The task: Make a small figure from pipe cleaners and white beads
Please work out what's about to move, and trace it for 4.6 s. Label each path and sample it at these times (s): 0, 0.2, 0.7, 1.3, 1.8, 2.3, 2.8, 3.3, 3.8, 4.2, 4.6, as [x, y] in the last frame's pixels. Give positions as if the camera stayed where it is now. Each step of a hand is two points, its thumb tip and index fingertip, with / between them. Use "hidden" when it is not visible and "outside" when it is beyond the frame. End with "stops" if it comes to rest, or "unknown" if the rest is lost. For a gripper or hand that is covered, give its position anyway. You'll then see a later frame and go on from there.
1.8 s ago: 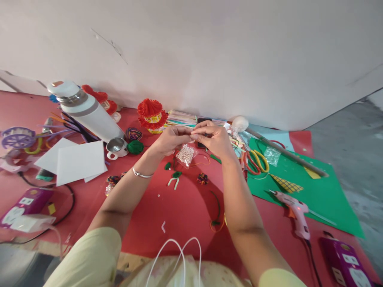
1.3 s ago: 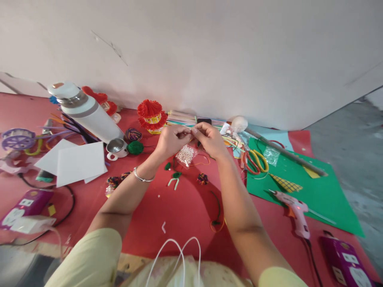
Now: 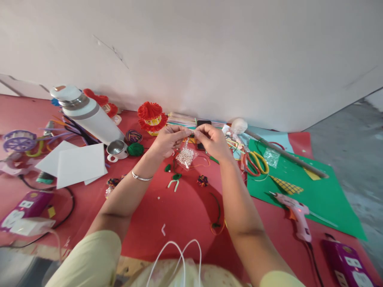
left hand: [193, 132]/[187, 136] [192, 131]/[189, 134] [189, 129]/[186, 134] [187, 128]/[186, 131] [185, 128]/[181, 132] [185, 127]/[182, 130] [190, 131]/[190, 132] [187, 135]/[192, 135] [190, 135]/[194, 134] [189, 134]/[191, 134] [189, 131]/[186, 134]

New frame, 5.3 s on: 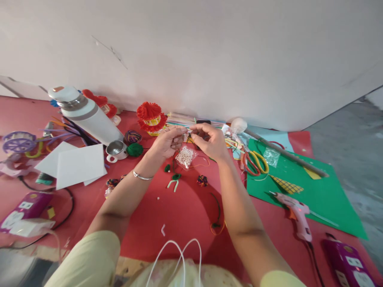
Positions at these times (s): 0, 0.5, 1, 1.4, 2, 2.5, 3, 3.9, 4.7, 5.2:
left hand: [188, 130]/[185, 133] [189, 130]/[185, 133] [189, 130]/[184, 133] [188, 131]/[183, 133] [188, 130]/[182, 133] [189, 129]/[185, 134] [190, 140]/[190, 143] [191, 137]/[192, 135] [188, 132]/[184, 135] [188, 129]/[186, 135]
right hand: [191, 135]/[188, 130] [196, 127]/[197, 132] [206, 120]/[207, 126] [207, 119]/[209, 126] [205, 120]/[207, 127] [199, 125]/[201, 131] [190, 135]/[190, 138] [193, 130]/[193, 133] [187, 136]/[188, 132] [192, 134]/[189, 134]

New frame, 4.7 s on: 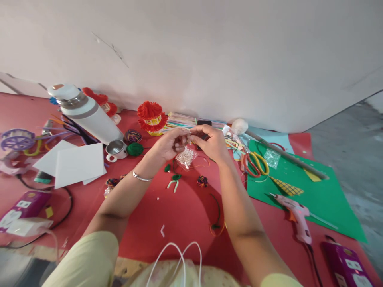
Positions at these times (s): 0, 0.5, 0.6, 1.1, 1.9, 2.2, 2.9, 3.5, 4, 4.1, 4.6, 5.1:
thin pipe cleaner strung with white beads: [189, 136] [190, 134] [190, 134] [190, 133] [191, 133] [194, 134] [196, 135] [197, 141] [202, 144] [202, 145] [202, 147] [200, 147]
left hand: [189, 133]/[185, 136] [189, 130]/[187, 135] [189, 129]/[188, 135] [188, 131]/[185, 141] [188, 129]/[186, 138] [191, 135]/[190, 135] [195, 136]/[195, 137] [193, 139]/[193, 141] [199, 143]/[196, 148] [200, 145]/[196, 148] stops
right hand: [188, 136]/[189, 132] [193, 134]/[190, 135] [194, 134]/[190, 134] [193, 133]/[187, 133] [194, 133]/[193, 135] [199, 128]/[198, 130] [198, 126]/[199, 122] [192, 131]/[192, 129] [199, 135]/[199, 133] [200, 135]/[199, 135] [199, 136]/[199, 134] [198, 139]/[196, 139]

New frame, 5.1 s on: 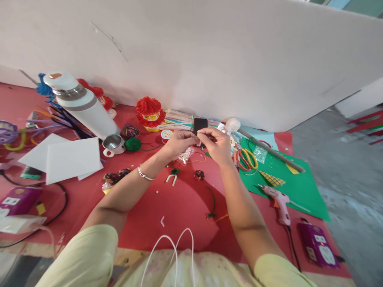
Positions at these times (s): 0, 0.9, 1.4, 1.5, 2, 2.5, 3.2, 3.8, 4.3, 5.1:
thin pipe cleaner strung with white beads: [199, 143] [198, 140] [197, 141] [196, 142] [186, 159] [182, 168] stops
left hand: [200, 142]/[198, 144] [198, 139]/[195, 144] [194, 138]/[192, 142] [193, 139]/[190, 144] [183, 142]/[182, 144] [173, 147]/[172, 148] [176, 141]/[176, 143] [178, 145]/[179, 147] [174, 150]/[176, 149] [175, 151]/[173, 154]
right hand: [199, 134]/[197, 135] [199, 139]/[196, 137] [202, 140]/[200, 143] [201, 141]/[200, 144] [199, 149]/[197, 152] [183, 168]/[183, 170] [191, 147]/[193, 149] [193, 144]/[195, 147] [194, 151]/[192, 149] [194, 157]/[190, 158]

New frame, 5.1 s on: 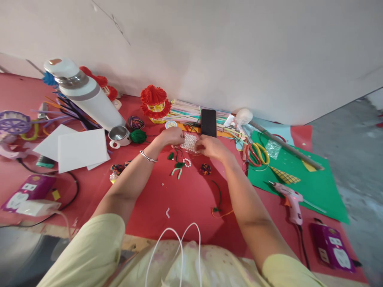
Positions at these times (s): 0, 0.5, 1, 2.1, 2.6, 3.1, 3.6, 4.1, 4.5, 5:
thin pipe cleaner strung with white beads: [187, 163] [187, 163] [187, 163] [187, 163] [195, 162] [203, 161] [218, 149] [215, 144] [215, 138] [216, 135]
clear bag of white beads: [190, 143] [192, 139] [190, 131] [194, 152] stops
left hand: [181, 143]/[179, 147] [183, 128]/[180, 134] unknown
right hand: [201, 150]/[196, 151] [200, 136]/[202, 136] [201, 127]/[201, 122] [183, 152]/[181, 153] [197, 159]/[198, 160] [204, 158]/[204, 159] [216, 138]/[211, 132] [214, 139]/[211, 131] [214, 135]/[212, 134] [215, 132]/[211, 132]

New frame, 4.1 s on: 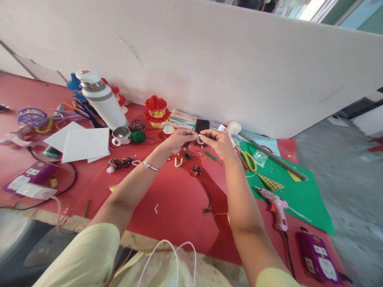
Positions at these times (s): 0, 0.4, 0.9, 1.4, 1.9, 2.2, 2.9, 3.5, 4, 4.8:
thin pipe cleaner strung with white beads: [200, 140] [201, 136] [202, 134] [204, 135] [204, 136] [205, 135] [194, 131] [201, 136] [203, 135] [205, 138]
right hand: [201, 137]/[200, 133] [202, 135]/[202, 136] [203, 133]/[201, 134] [205, 131]/[204, 128] [206, 130]/[204, 129] [207, 130]/[205, 128] [202, 135]/[201, 134] [203, 131]/[200, 135] [205, 131]/[203, 136] [199, 138]/[199, 137]

